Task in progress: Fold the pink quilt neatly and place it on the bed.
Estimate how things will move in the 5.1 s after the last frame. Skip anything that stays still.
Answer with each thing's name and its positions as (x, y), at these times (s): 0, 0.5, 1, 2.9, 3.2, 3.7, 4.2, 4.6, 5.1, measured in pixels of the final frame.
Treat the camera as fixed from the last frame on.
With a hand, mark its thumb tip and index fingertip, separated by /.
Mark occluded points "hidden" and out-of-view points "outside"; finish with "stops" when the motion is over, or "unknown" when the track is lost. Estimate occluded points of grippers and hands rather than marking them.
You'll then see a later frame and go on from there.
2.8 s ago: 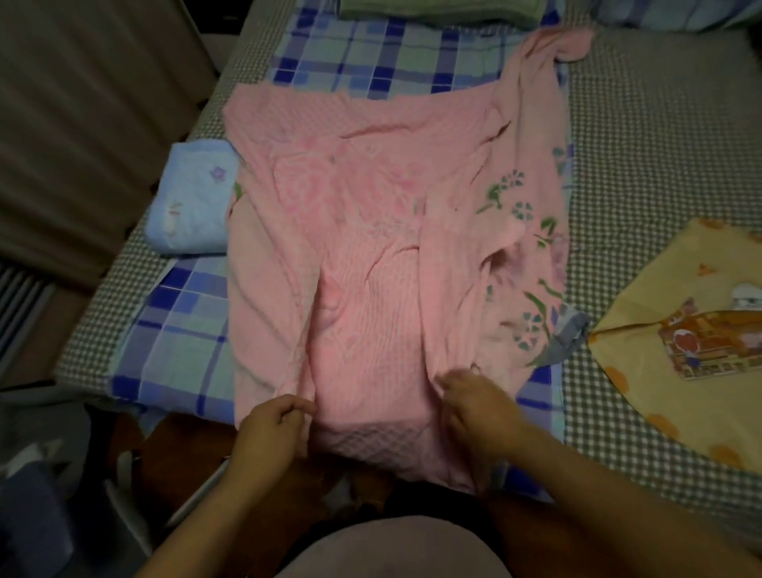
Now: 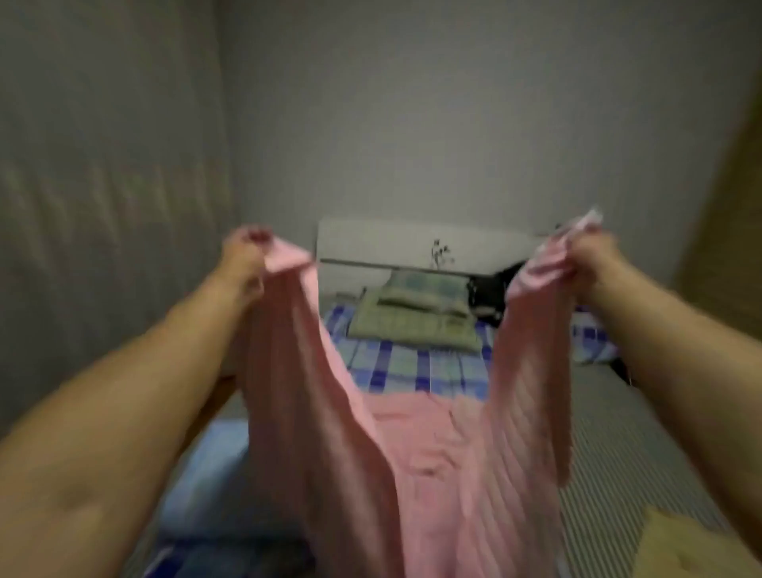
pink floral quilt: (429, 477) (436, 522) (445, 576) outside outside (669, 421) (622, 89) (577, 392) outside

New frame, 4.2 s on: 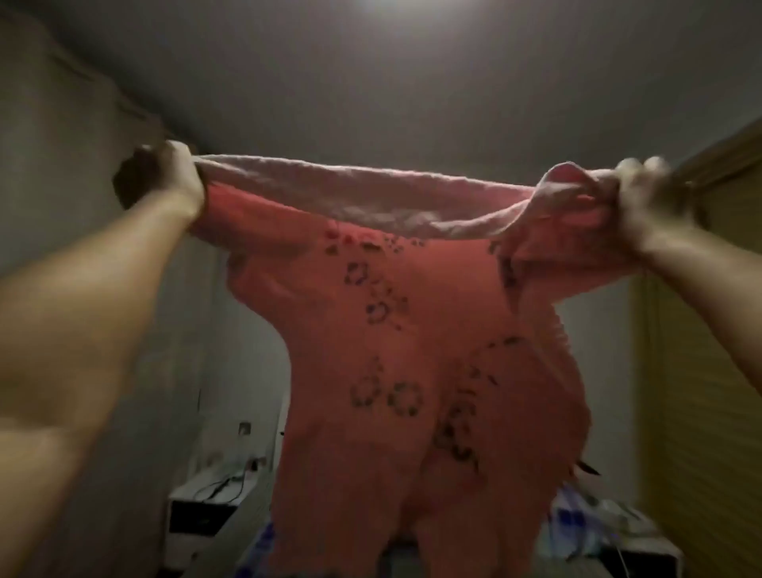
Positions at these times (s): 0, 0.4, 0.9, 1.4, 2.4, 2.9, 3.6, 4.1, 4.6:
pink floral quilt: (411, 358) outside outside outside outside outside outside outside outside
left hand: (172, 152)/(182, 182) outside unknown
right hand: (616, 190)/(624, 185) outside unknown

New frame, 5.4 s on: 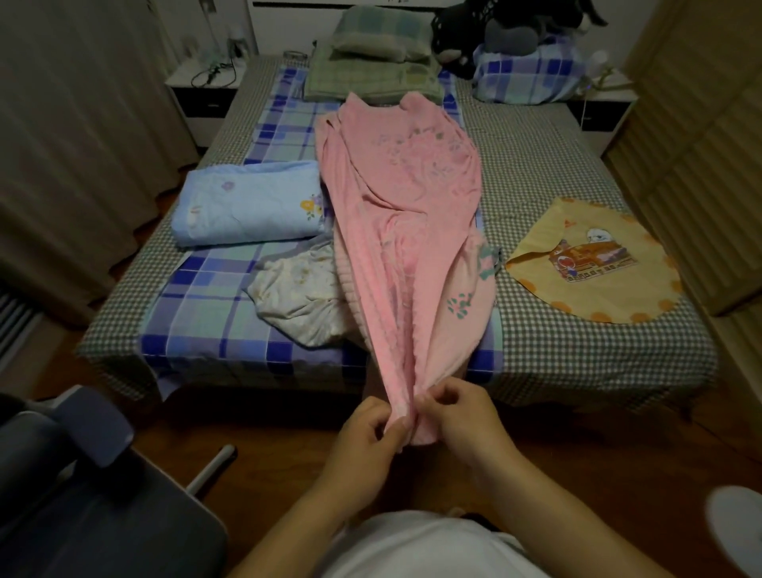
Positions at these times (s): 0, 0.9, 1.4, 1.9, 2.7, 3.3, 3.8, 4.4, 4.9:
pink floral quilt: (407, 238) (414, 239) (412, 241) (410, 243) (448, 238) (430, 181) (445, 193) (440, 170) (405, 193)
left hand: (407, 414)/(408, 431) (429, 432)/(420, 434) (436, 436)/(420, 418) (431, 429)/(423, 416) (441, 364)/(454, 358) (503, 263)/(475, 268) (454, 190)/(437, 199) (394, 143)/(388, 156) (370, 163)/(374, 159)
right hand: (419, 394)/(417, 404) (422, 397)/(409, 396) (415, 399)/(402, 403) (409, 417)/(405, 408) (475, 366)/(489, 378) (553, 298)/(559, 297) (729, 159)/(721, 164) outside (643, 219)/(635, 209)

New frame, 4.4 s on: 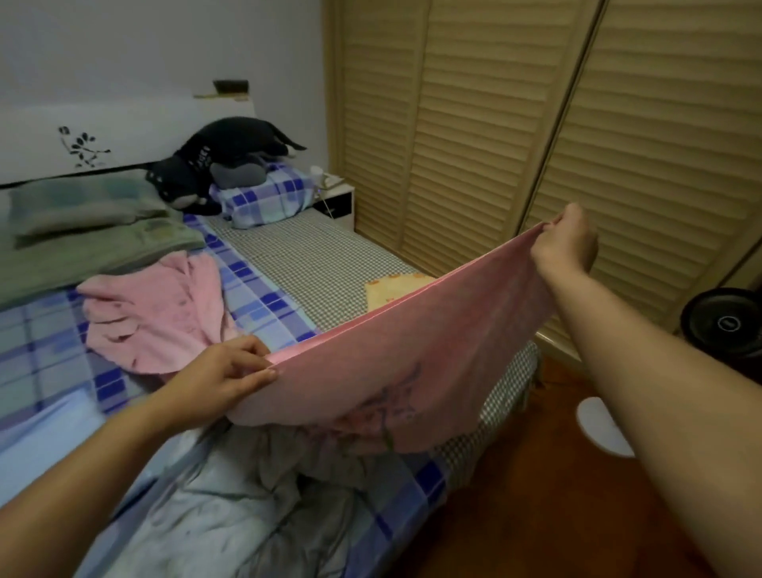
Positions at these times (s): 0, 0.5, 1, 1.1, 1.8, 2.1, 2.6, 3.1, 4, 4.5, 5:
pink floral quilt: (345, 369) (301, 401) (292, 404) (291, 408) (292, 409) (292, 409) (292, 406) (286, 416) (237, 20) (324, 198) (316, 345)
left hand: (278, 373)/(274, 389) (233, 396)/(237, 389) (283, 465)/(274, 477) (296, 476)/(285, 487) (270, 485)/(265, 474) (276, 475)/(265, 478) (272, 475)/(258, 489) (224, 482)/(233, 466) outside (224, 260)/(207, 277) (312, 424)/(299, 449)
right hand: (556, 227)/(554, 226) (505, 311)/(497, 307) (540, 314)/(531, 308) (538, 308)/(527, 300) (520, 288)/(512, 280) (532, 290)/(523, 279) (536, 289)/(528, 278) (514, 302)/(508, 300) outside (437, 188)/(431, 188) (454, 329)/(449, 331)

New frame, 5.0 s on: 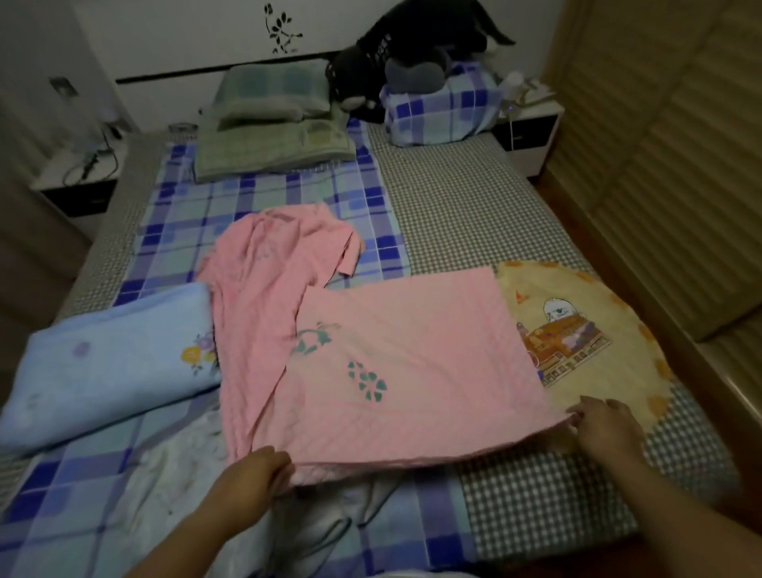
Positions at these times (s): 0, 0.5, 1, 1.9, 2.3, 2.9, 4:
pink floral quilt: (357, 358) (263, 329) (216, 317) (319, 216) (335, 166) (349, 232) (337, 207)
left hand: (294, 465)/(278, 478) (300, 419)/(304, 428) (278, 377)/(265, 370) (243, 196)/(254, 188) (353, 189)/(334, 193) (280, 187)/(281, 192) (159, 317)/(109, 330)
right hand: (572, 418)/(565, 413) (286, 441)/(290, 387) (314, 328)/(307, 311) outside outside outside outside

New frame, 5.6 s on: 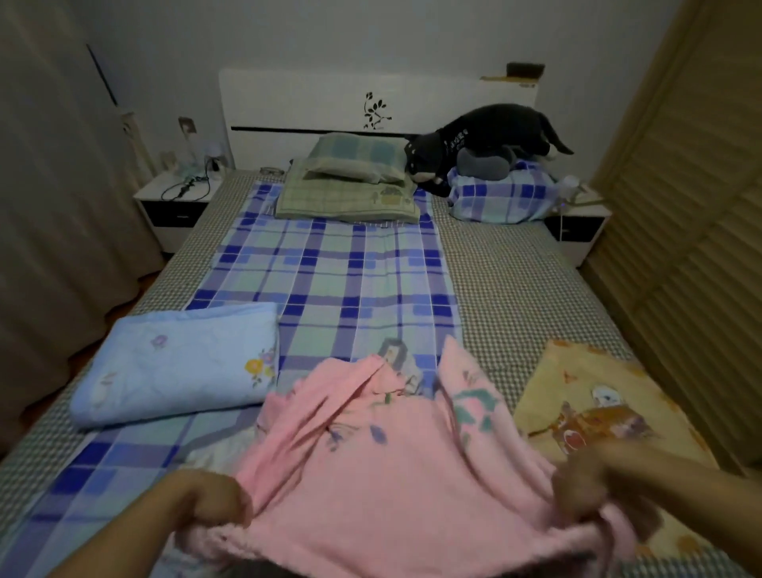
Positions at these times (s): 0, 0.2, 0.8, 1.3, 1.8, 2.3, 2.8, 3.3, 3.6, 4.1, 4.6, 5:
pink floral quilt: (399, 483) (402, 473) outside (379, 370) (392, 429) (332, 381) (314, 367) (285, 358) (273, 396) (246, 372) (314, 333) (299, 343)
left hand: (248, 505)/(255, 520) (241, 469)/(239, 477) outside (251, 433)/(234, 431) (234, 518)/(243, 512) (287, 452)/(289, 448) (250, 415)/(246, 402) (104, 410)/(109, 405) (211, 474)/(203, 445) (325, 341)/(326, 320) (202, 382)/(202, 357) (148, 383)/(148, 373)
right hand: (598, 538)/(603, 531) (577, 485)/(573, 484) outside (604, 463)/(570, 420) (559, 541)/(570, 534) (298, 472)/(301, 435) (412, 383)/(415, 366) (444, 365)/(441, 354) (371, 365)/(378, 366) (349, 331)/(377, 340) (416, 268)/(426, 277) (438, 282)/(447, 289)

